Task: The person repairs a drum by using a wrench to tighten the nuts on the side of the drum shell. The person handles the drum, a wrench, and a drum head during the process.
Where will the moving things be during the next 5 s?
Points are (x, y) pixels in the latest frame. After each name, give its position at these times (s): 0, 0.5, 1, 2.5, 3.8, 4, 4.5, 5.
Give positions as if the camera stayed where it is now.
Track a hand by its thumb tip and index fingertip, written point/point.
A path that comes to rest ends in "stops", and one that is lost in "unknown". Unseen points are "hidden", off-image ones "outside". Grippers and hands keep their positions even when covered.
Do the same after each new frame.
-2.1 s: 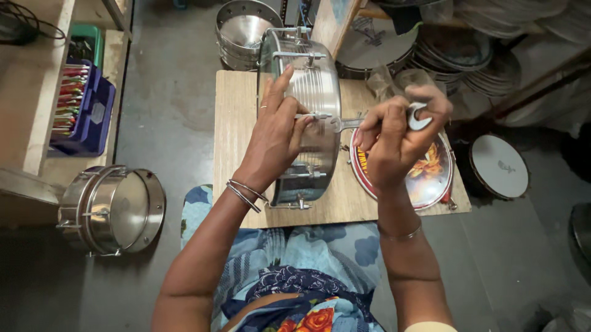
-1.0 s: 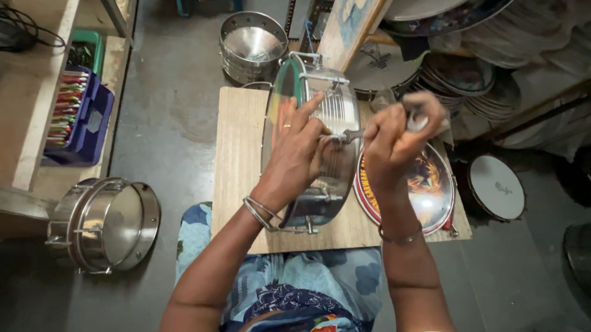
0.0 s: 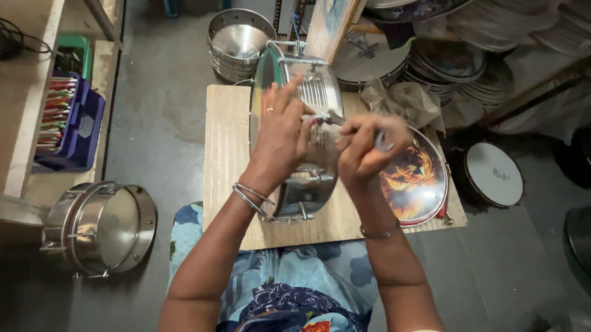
silver open-ended wrench: (356, 129) (348, 85) (362, 126) (355, 129) (354, 124) (386, 130) (369, 134) (362, 121)
right hand: (359, 126)/(373, 126) (347, 44)/(350, 33) (370, 114)/(382, 104) (358, 123)/(371, 116) (359, 125)/(373, 117) (402, 134)/(416, 124) (383, 132)/(396, 130) (377, 104)/(388, 101)

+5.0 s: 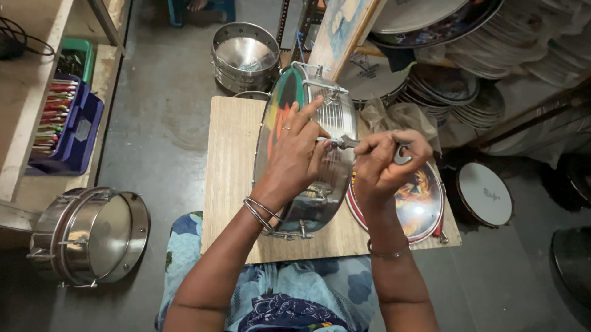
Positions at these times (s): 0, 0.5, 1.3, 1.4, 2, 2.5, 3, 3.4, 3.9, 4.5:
steel drum with green patterned head: (306, 150) (307, 160) (316, 174) (318, 178) (305, 184) (305, 172) (314, 164) (313, 165) stops
silver open-ended wrench: (373, 148) (366, 132) (370, 151) (378, 177) (409, 181) (357, 168) (400, 159) (371, 167) (378, 143) (365, 126)
left hand: (326, 145)/(323, 138) (324, 144)/(321, 139) (298, 210)/(295, 203) (295, 219)/(294, 206) (298, 165)/(289, 157) (302, 156)/(294, 146) (319, 151)/(314, 141) (320, 153)/(321, 143) (317, 162)/(330, 143) (322, 160)/(331, 143)
right hand: (388, 133)/(399, 131) (374, 111)/(384, 105) (364, 135)/(377, 125) (386, 161)/(402, 153) (438, 164)/(446, 159) (366, 160)/(381, 158) (422, 158)/(436, 155) (374, 166)/(392, 167) (372, 142)/(387, 144) (366, 104)/(377, 98)

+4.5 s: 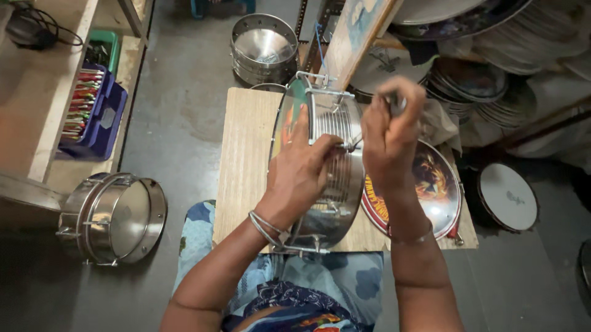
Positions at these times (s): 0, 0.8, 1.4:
steel drum with green patterned head: (316, 164) (325, 175) (323, 180)
silver open-ended wrench: (374, 124) (382, 164) (399, 146)
left hand: (329, 158)/(339, 141) (333, 159)/(340, 144) (341, 165)/(352, 149)
right hand: (376, 101)/(387, 96) (386, 156)/(399, 155) (412, 127)/(421, 121)

